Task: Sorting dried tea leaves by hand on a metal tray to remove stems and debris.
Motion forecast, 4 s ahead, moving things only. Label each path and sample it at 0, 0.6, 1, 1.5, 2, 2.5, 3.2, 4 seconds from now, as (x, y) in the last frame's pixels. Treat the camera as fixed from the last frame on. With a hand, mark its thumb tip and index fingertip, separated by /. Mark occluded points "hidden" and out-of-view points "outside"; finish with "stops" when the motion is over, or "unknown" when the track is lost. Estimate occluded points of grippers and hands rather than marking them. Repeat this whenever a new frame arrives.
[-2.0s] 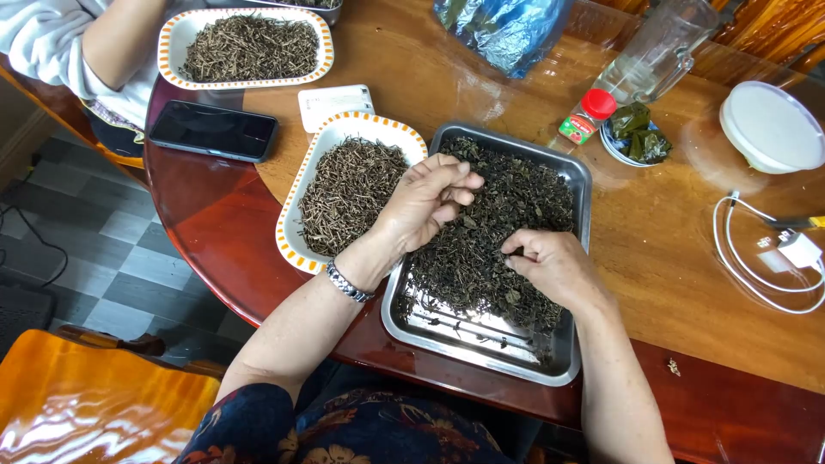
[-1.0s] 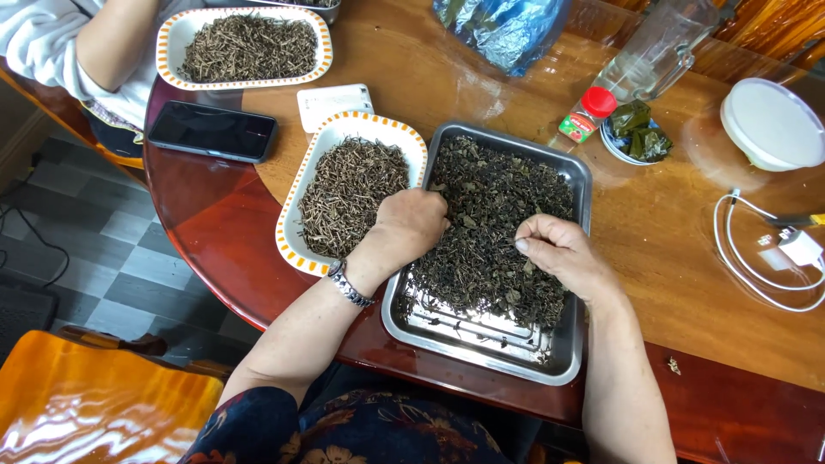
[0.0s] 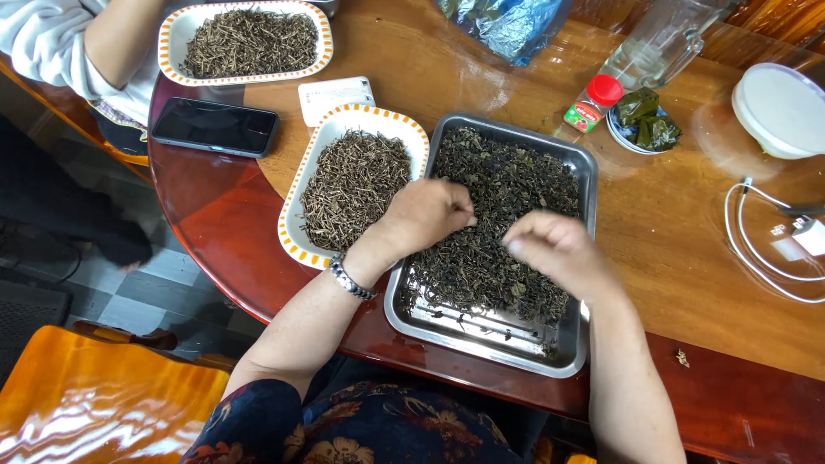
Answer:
left hand: (473, 219)/(473, 219) (486, 240)/(496, 245) (470, 280)/(474, 276) (470, 259)/(468, 263) (475, 230)/(475, 235) (481, 200)/(479, 210) (486, 202)/(492, 197) (469, 247)/(472, 250)
right hand: (516, 239)/(503, 239) (490, 280)/(482, 281) (506, 261)/(504, 259) (483, 273)/(479, 267) (504, 242)/(494, 247) (536, 225)/(534, 229) (485, 261)/(478, 261) (540, 223)/(535, 219)

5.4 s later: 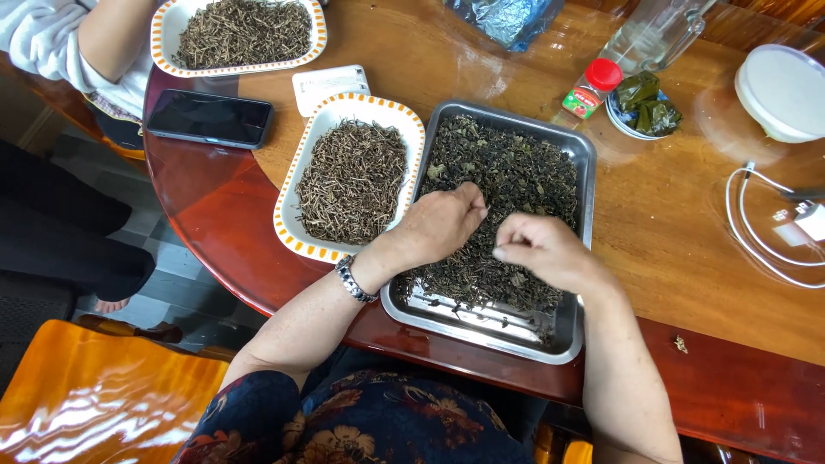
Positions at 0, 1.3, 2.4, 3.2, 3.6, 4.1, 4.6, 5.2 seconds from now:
left hand: (478, 218)/(477, 225) (475, 227)/(485, 233) (489, 220)/(495, 222) (460, 176)/(476, 170) (439, 210)/(439, 215) (430, 212)/(427, 219) (442, 221)/(436, 225) (410, 211)/(410, 215)
right hand: (503, 247)/(496, 249) (492, 291)/(489, 290) (525, 206)/(524, 222) (492, 260)/(482, 255) (487, 249)/(486, 259) (494, 229)/(493, 230) (494, 230)/(490, 228) (511, 243)/(507, 254)

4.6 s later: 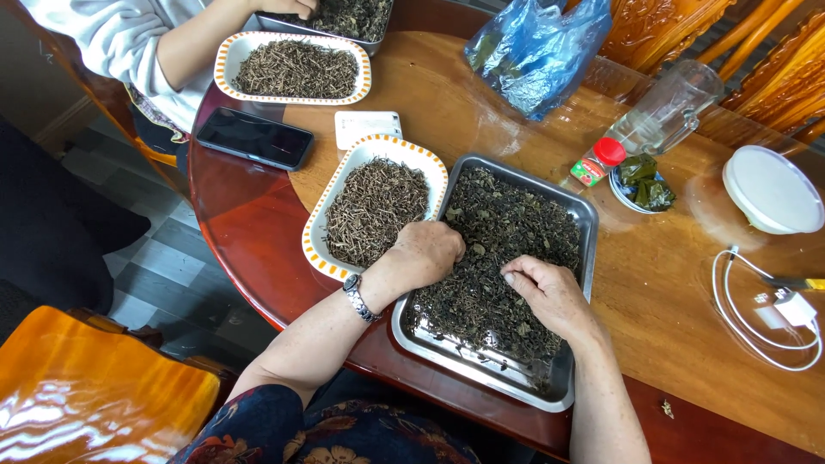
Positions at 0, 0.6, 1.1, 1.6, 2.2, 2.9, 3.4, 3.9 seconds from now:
left hand: (455, 259)/(449, 263) (428, 246)/(427, 250) (454, 259)/(453, 267) (476, 269)/(477, 264) (495, 290)/(500, 290) (398, 178)/(418, 177) (388, 189)/(399, 169) (466, 226)/(481, 214)
right hand: (507, 273)/(503, 271) (522, 288)/(516, 298) (517, 289)/(513, 302) (531, 275)/(523, 270) (528, 295)/(520, 292) (467, 211)/(443, 206) (449, 227)/(435, 224) (444, 341)/(430, 315)

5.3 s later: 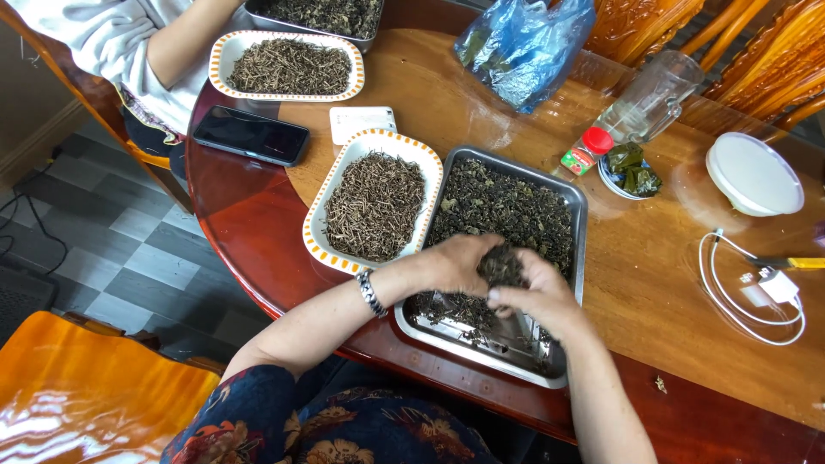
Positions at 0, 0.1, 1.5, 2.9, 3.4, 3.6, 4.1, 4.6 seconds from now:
left hand: (482, 298)/(502, 252) (489, 283)/(509, 239) (483, 237)/(484, 236) (480, 241)/(479, 239) (486, 230)/(485, 235) (493, 227)/(491, 229) (480, 214)/(482, 218) (482, 240)/(483, 233)
right hand: (490, 296)/(504, 261) (497, 282)/(510, 248) (500, 244)/(497, 236) (503, 254)/(499, 245) (509, 234)/(506, 232) (521, 225)/(517, 232) (527, 222)/(523, 221) (522, 232)/(519, 227)

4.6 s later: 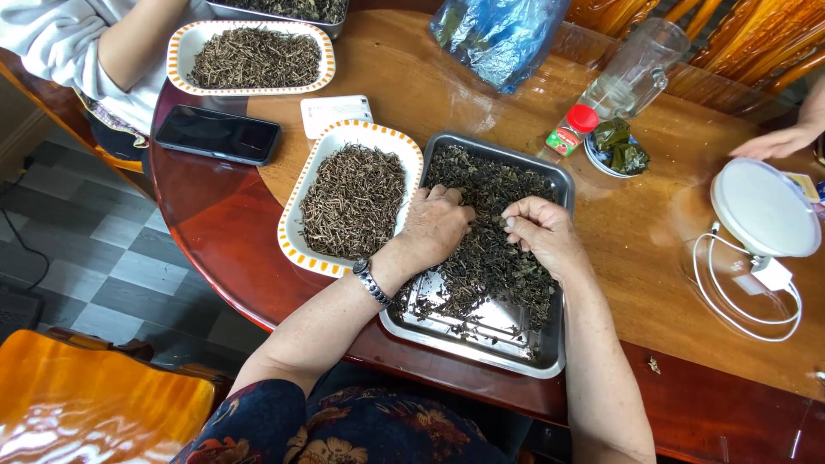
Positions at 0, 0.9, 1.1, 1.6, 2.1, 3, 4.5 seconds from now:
left hand: (468, 230)/(470, 223) (464, 212)/(463, 213) (463, 210)/(462, 211) (467, 234)/(467, 229) (470, 219)/(470, 221) (468, 184)/(484, 174) (447, 237)/(443, 229)
right hand: (509, 221)/(505, 215) (488, 235)/(474, 229) (482, 238)/(474, 233) (498, 225)/(497, 218) (537, 216)/(528, 207) (503, 247)/(497, 243) (529, 213)/(524, 212)

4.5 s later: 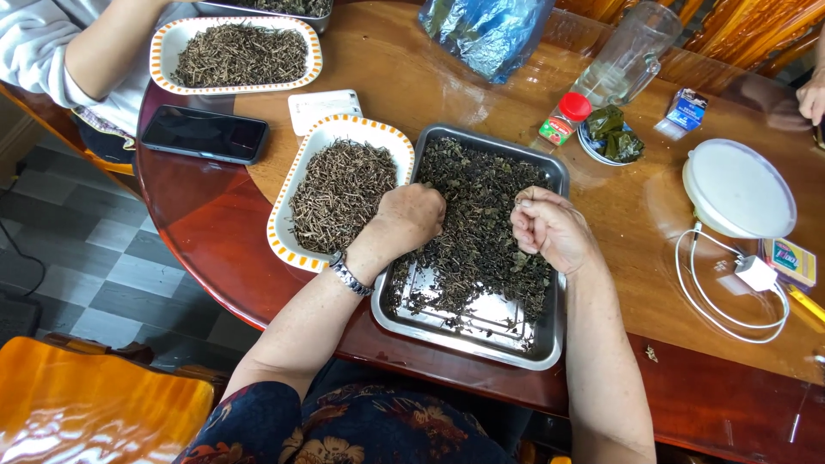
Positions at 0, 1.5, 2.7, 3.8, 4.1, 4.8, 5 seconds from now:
left hand: (440, 232)/(436, 223) (445, 210)/(442, 216) (470, 237)/(467, 240) (471, 217)/(464, 218) (475, 198)/(472, 210) (466, 182)/(477, 191) (469, 187)/(480, 196)
right hand: (521, 204)/(517, 204) (520, 202)/(520, 196) (502, 227)/(494, 221) (514, 238)/(509, 236) (519, 240)/(514, 234) (519, 215)/(525, 223) (522, 213)/(523, 220)

